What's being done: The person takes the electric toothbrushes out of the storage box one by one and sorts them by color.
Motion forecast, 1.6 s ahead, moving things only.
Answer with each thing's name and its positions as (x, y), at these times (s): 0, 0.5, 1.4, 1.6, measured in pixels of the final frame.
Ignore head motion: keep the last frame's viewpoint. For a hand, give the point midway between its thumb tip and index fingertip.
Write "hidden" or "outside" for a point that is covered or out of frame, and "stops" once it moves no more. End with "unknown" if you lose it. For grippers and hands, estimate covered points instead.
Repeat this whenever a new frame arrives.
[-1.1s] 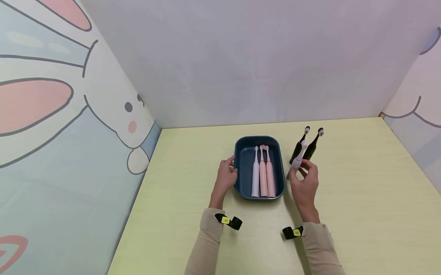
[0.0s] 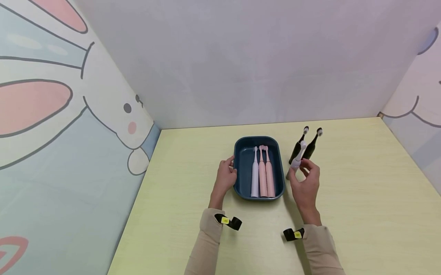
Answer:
right hand: (300, 165) (304, 168) (277, 171) (273, 171)

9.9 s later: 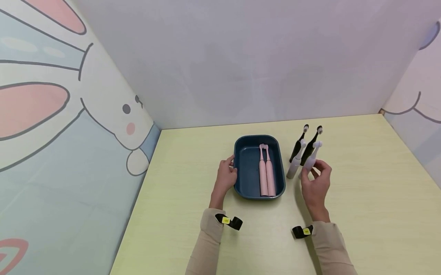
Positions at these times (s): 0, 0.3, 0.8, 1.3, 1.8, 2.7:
right hand: (314, 165) (314, 166) (316, 168) (314, 174) (281, 176) (259, 169)

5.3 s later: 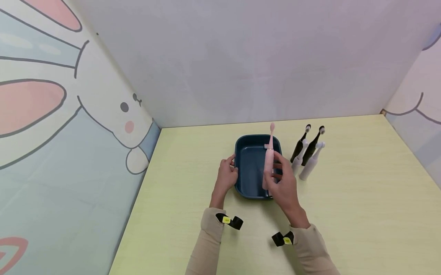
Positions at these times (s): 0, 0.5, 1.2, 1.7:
pink electric toothbrush: (269, 160) (288, 163) (304, 173) (299, 176)
right hand: (271, 163) (291, 168) (305, 179) (301, 180)

